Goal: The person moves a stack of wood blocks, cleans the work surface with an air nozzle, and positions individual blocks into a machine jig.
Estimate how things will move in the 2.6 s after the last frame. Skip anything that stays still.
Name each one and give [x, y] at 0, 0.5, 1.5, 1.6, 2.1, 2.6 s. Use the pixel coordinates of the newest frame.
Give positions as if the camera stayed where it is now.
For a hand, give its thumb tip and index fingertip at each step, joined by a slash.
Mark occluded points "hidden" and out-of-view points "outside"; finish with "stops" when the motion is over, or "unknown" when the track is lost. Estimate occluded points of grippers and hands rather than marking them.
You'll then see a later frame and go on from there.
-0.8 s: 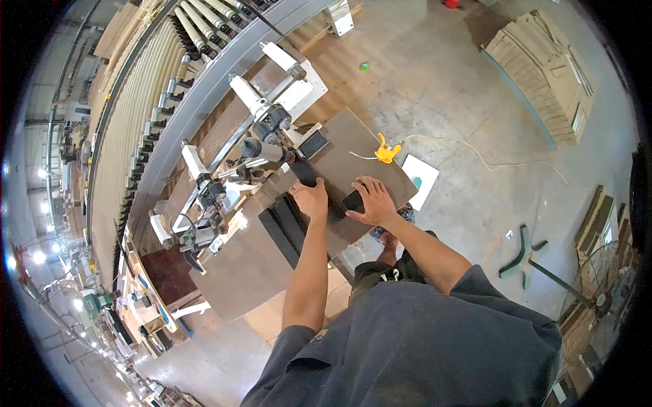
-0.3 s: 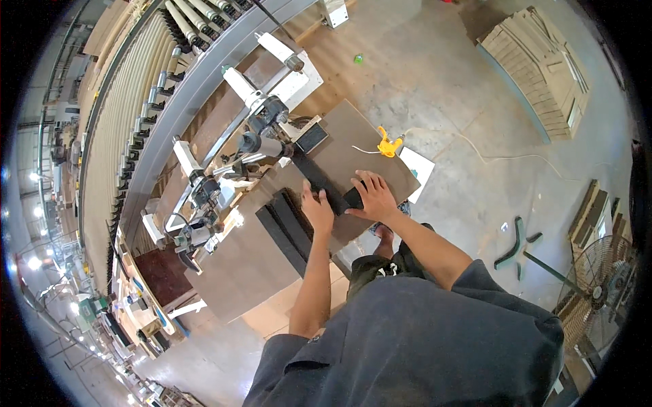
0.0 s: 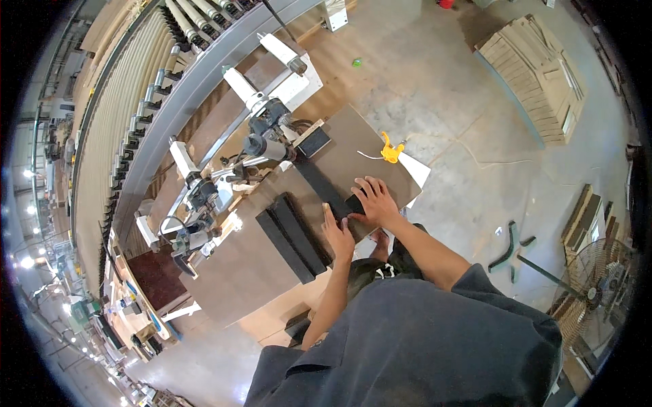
left hand: [344, 218]/[327, 203] [345, 219]/[327, 205] [339, 219]/[326, 201] [339, 219]/[324, 202] [345, 202]/[324, 193] [339, 195]/[316, 190]

